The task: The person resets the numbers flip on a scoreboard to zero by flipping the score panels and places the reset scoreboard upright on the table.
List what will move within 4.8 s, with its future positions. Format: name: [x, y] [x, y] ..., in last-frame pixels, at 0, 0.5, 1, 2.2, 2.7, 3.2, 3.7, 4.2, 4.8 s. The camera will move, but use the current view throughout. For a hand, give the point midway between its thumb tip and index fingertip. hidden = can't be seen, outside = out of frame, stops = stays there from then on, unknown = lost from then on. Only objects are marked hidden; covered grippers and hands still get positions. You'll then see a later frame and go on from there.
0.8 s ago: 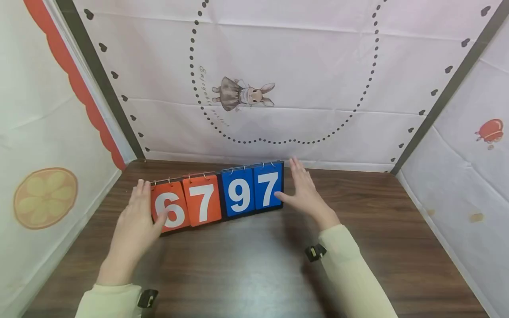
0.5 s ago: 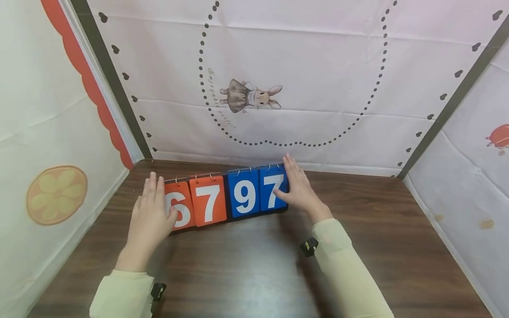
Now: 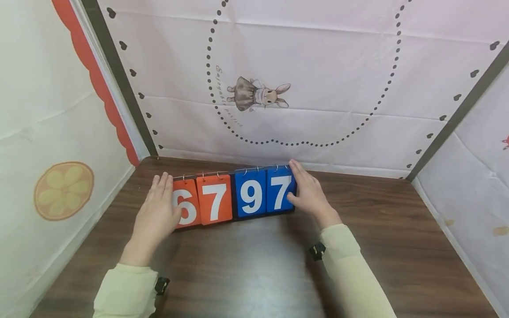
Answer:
red and blue flip scoreboard: [233, 196] [243, 195] [255, 197] [277, 211] [279, 211] [277, 214] stops
left hand: [166, 192] [179, 186] [195, 177] [244, 156] [255, 158] [261, 157] [257, 157] [254, 168] [268, 253]
right hand: [278, 177] [290, 181] [306, 196] [318, 249] [295, 266] [276, 271] [280, 272] [315, 258] [302, 262]

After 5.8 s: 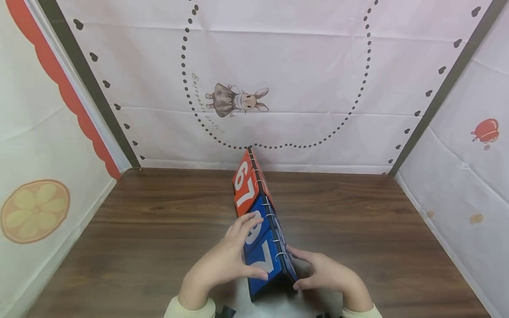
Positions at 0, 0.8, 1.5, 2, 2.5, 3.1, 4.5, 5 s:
red and blue flip scoreboard: [260, 216] [259, 212] [255, 206] stops
left hand: [255, 243] [280, 253] [276, 244] [271, 243] [255, 249] [249, 231] [215, 236] [230, 247]
right hand: [278, 264] [294, 256] [297, 240] [317, 222] [302, 224] [275, 230] [282, 229] [280, 241]

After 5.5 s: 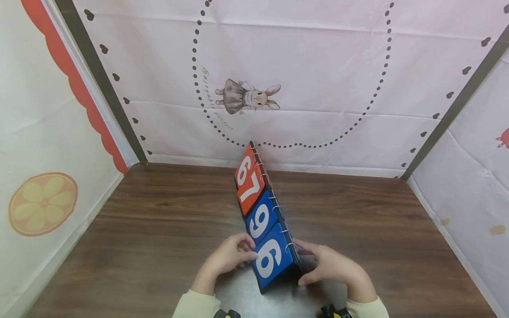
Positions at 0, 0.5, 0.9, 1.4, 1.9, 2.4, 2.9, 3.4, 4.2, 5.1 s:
left hand: [246, 251] [246, 249] [246, 250] [247, 248] [263, 244] [269, 246] [265, 245] [225, 228] [235, 249] [231, 249]
right hand: [284, 257] [291, 257] [307, 235] [317, 231] [308, 236] [299, 233] [284, 242] [276, 249] [285, 243] [283, 254]

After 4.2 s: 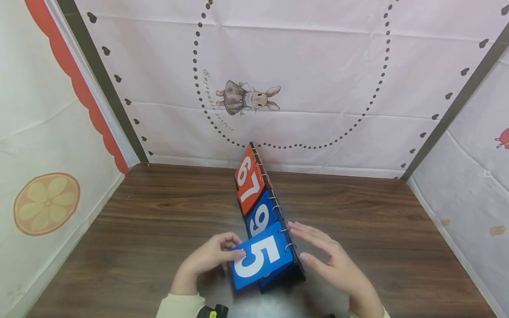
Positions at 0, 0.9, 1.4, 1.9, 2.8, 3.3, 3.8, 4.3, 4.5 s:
left hand: [235, 249] [232, 249] [256, 228] [261, 231] [262, 230] [259, 231] [255, 234] stops
right hand: [285, 242] [283, 254] [283, 260] [276, 257] [297, 245] [305, 230] [289, 233] [273, 239] [270, 242]

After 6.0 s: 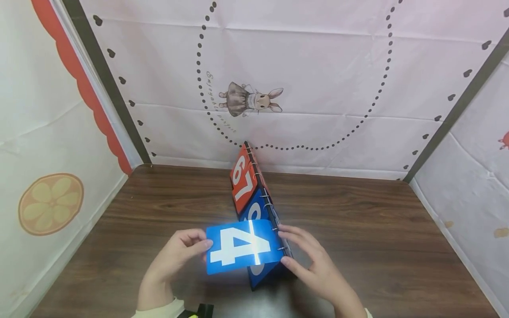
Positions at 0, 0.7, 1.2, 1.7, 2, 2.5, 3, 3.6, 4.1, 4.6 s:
left hand: [201, 245] [203, 256] [204, 258] [222, 264] [230, 264] [238, 266] [239, 264] [239, 262] [237, 240] [254, 244]
right hand: [269, 245] [268, 247] [270, 248] [270, 248] [271, 245] [276, 255] [279, 263] [293, 257] [319, 231] [308, 247]

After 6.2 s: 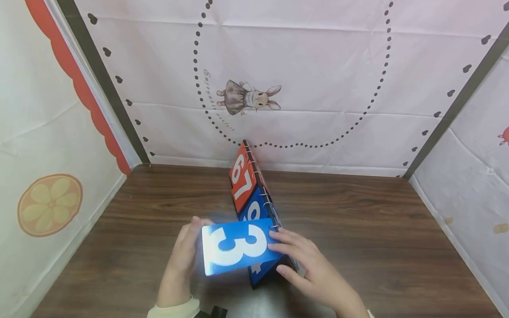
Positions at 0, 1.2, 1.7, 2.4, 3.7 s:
right hand: [263, 254] [280, 246] [278, 258] stops

